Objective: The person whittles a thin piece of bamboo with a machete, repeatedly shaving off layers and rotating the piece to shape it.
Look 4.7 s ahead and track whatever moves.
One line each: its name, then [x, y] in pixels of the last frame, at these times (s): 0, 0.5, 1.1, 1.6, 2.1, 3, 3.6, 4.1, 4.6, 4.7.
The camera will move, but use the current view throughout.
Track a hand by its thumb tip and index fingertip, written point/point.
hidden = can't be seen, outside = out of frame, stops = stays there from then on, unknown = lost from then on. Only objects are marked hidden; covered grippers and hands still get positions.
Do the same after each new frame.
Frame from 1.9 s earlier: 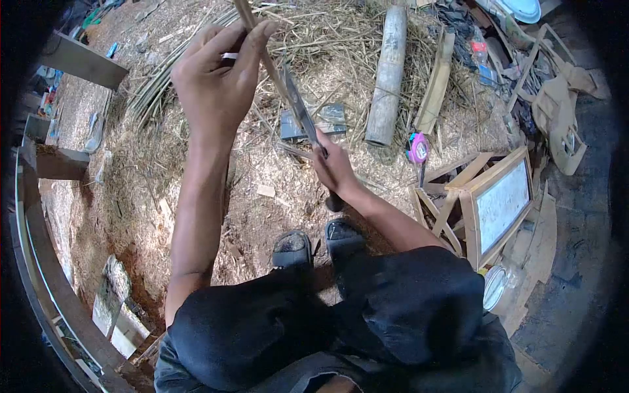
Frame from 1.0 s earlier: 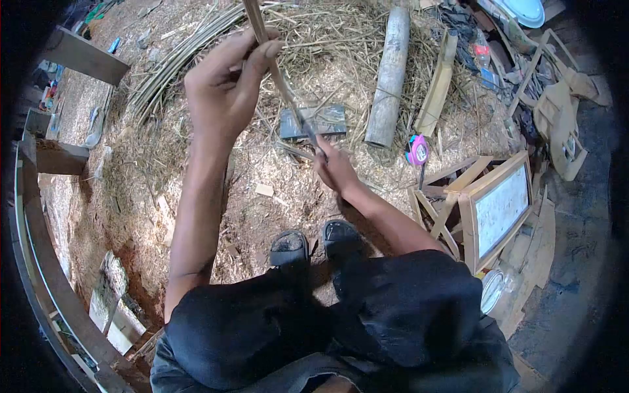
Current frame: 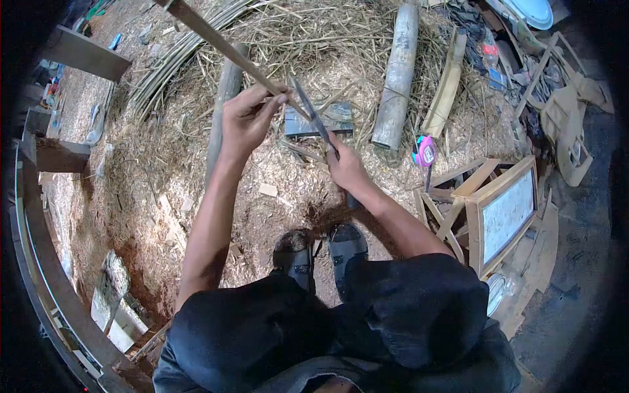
thin bamboo strip: [241, 61] [252, 55] [262, 54] [273, 54] [273, 52] [257, 53] [268, 53] [276, 51] [297, 52] [296, 50]
machete with dark handle: [320, 130] [319, 123] [312, 113] [314, 117] [315, 118] [310, 106] [322, 126] [331, 125] [360, 84] [349, 76]
left hand: [284, 98]/[285, 88] [282, 88]/[284, 77] [290, 86]/[287, 76] [297, 87]/[294, 74] [295, 80]/[291, 69] [287, 84]/[290, 72] [286, 76]/[290, 65] [307, 103]/[311, 95] [296, 138]/[310, 119] [294, 140]/[306, 119]
right hand: [328, 147]/[329, 129] [325, 140]/[326, 122] [319, 139]/[320, 104] [324, 152]/[327, 114] [323, 149]/[326, 117] [320, 139]/[322, 106] [329, 152]/[332, 126] [333, 146]/[347, 122] [358, 120]/[366, 132] [354, 118]/[367, 127]

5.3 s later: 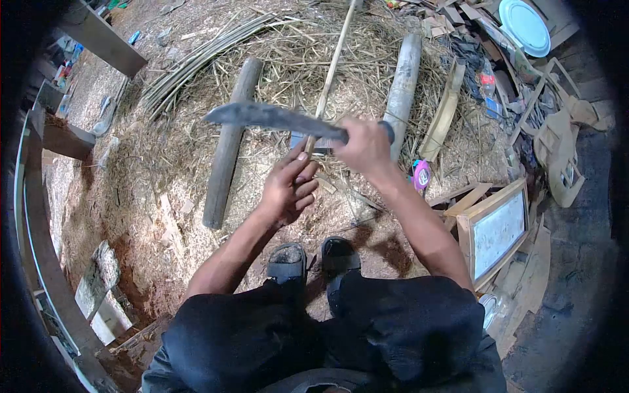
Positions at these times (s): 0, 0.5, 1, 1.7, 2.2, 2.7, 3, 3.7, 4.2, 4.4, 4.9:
thin bamboo strip: [331, 74] [332, 79] [335, 74] [322, 92] [319, 88] [325, 96] [324, 90] [326, 93] [334, 96] [331, 98] [323, 97]
machete with dark handle: [300, 124] [310, 108] [294, 127] [304, 116] [307, 120] [339, 90] [292, 144] [314, 113] [302, 129] [313, 120] [311, 113]
left hand: [306, 155]/[320, 136] [299, 150]/[314, 134] [297, 147]/[307, 128] [298, 144]/[308, 149] [301, 151]/[306, 161] [305, 165]/[310, 172] [304, 153]/[308, 159] [305, 151]/[319, 144] [302, 155]/[311, 137] [301, 155]/[309, 136] [295, 151]/[304, 134]
right hand: [336, 137]/[341, 139] [337, 126]/[345, 129] [334, 126]/[344, 129] [326, 142]/[333, 143] [333, 139]/[340, 141] [349, 122]/[355, 127] [328, 156]/[336, 153] [340, 121]/[344, 121] [332, 145]/[336, 143] [339, 138]/[345, 136] [339, 128]/[339, 132]

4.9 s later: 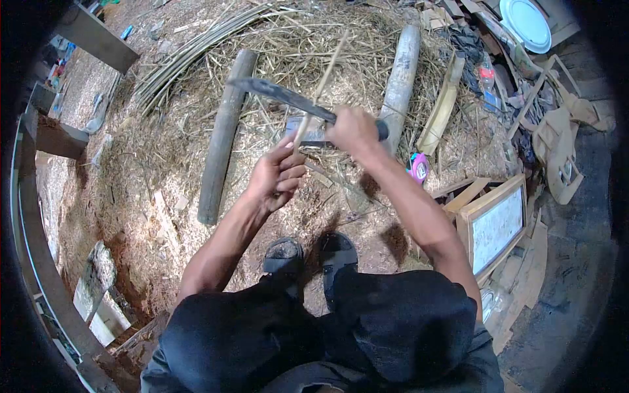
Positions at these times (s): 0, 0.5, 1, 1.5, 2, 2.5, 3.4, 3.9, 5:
thin bamboo strip: [319, 89] [315, 84] [321, 91] [320, 82] [313, 100] [301, 98] [319, 110] [320, 62] [320, 6]
machete with dark handle: [307, 106] [298, 117] [337, 83] [328, 67] [305, 92] [334, 95] [335, 92] [338, 53] [325, 61]
left hand: [290, 146]/[300, 128] [284, 144]/[294, 126] [275, 152]/[287, 133] [286, 164]/[305, 146] [295, 149]/[310, 146] [294, 139]/[308, 136] [305, 154]/[319, 156] [319, 108]/[320, 97] outside
right hand: [336, 121]/[335, 125] [313, 127]/[327, 137] [343, 108]/[354, 112] [318, 104]/[316, 110] [319, 126]/[318, 118] [326, 132]/[328, 127] [318, 135]/[320, 134] [315, 91]/[318, 82] [310, 90]/[310, 79]

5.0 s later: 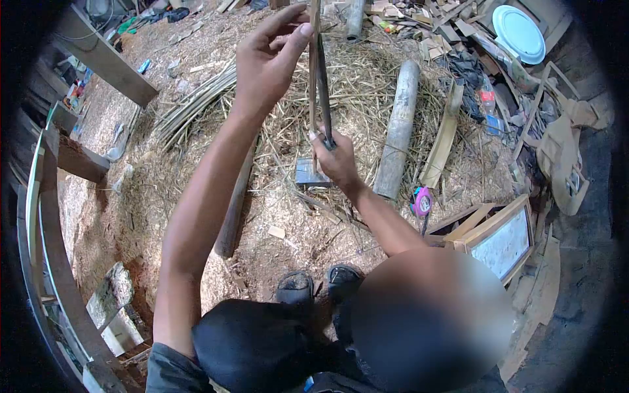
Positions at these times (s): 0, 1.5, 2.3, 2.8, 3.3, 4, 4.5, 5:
thin bamboo strip: [313, 64] [295, 110] [277, 108] [263, 99] [279, 105] [274, 106] [291, 107] [305, 121]
machete with dark handle: [325, 110] [317, 166] [317, 170] [316, 172] [320, 176] [314, 168] [321, 174] [323, 174]
left hand: [305, 26]/[303, 12] [272, 55]/[285, 72] [259, 100]/[281, 127] [245, 94]/[271, 122] [258, 91]/[281, 120] [260, 82]/[277, 108] [276, 85]/[291, 114] [296, 76]/[307, 97]
right hand: [313, 138]/[313, 127] [318, 177]/[316, 175] [320, 185]/[316, 179] [322, 191]/[322, 194] [324, 194]/[326, 198] [317, 187]/[317, 198] [324, 191]/[325, 200] [326, 185]/[324, 196]

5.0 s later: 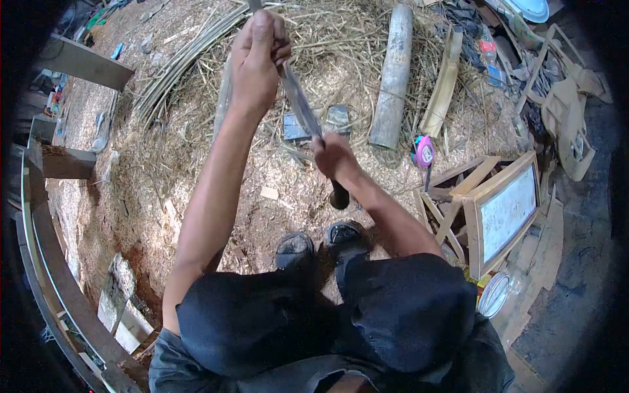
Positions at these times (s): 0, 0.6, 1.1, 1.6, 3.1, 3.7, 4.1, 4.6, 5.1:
thin bamboo strip: [278, 64] [269, 67] [244, 64] [229, 67] [246, 79] [247, 71] [244, 71] [247, 79] [255, 76]
machete with dark handle: [312, 126] [314, 135] [309, 133] [290, 121] [309, 134] [308, 134] [299, 117] [299, 124] [315, 140]
left hand: [261, 13]/[279, 36] [242, 15]/[258, 38] [204, 39]/[243, 66] [183, 53]/[226, 71] [188, 56]/[232, 80] [198, 55]/[245, 80] [194, 52]/[241, 78] [195, 56]/[242, 81] [210, 51]/[252, 80]
right hand: [315, 137]/[315, 150] [317, 159]/[322, 162] [314, 151]/[317, 156] [295, 135]/[298, 143] [312, 153]/[313, 163] [310, 150]/[313, 157] [296, 138]/[299, 145] [301, 142]/[305, 152] [311, 157]/[323, 161]

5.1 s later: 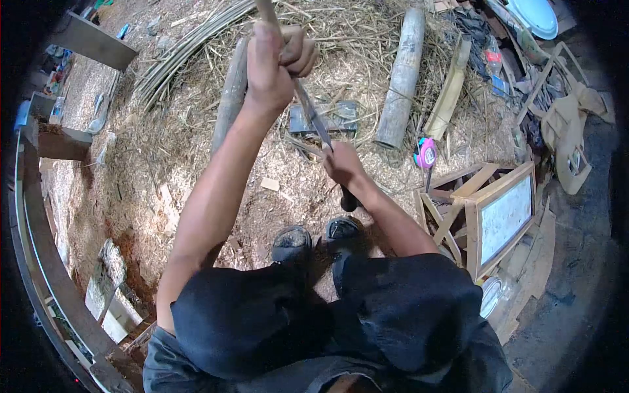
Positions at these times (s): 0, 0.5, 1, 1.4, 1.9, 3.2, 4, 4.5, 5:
thin bamboo strip: [284, 57] [298, 72] [294, 67] [297, 69] [304, 97] [330, 84] [333, 84] [323, 78] [291, 79]
machete with dark handle: [322, 134] [321, 126] [323, 134] [339, 119] [335, 114] [304, 131] [320, 100] [318, 97] [332, 79]
left hand: [244, 24]/[277, 62] [247, 20]/[280, 58] [293, 78]/[314, 91] [297, 105]/[309, 107] [296, 136]/[305, 122] [305, 153]/[311, 133] [303, 153]/[312, 131] [302, 142]/[313, 127] [306, 114]/[307, 104]
right hand: [318, 149]/[328, 155] [320, 141]/[321, 149] [323, 147]/[324, 160] [334, 136]/[334, 146] [341, 137]/[352, 148] [332, 145]/[335, 146] [346, 116]/[352, 115] [338, 122]/[344, 125] [311, 108]/[314, 104]

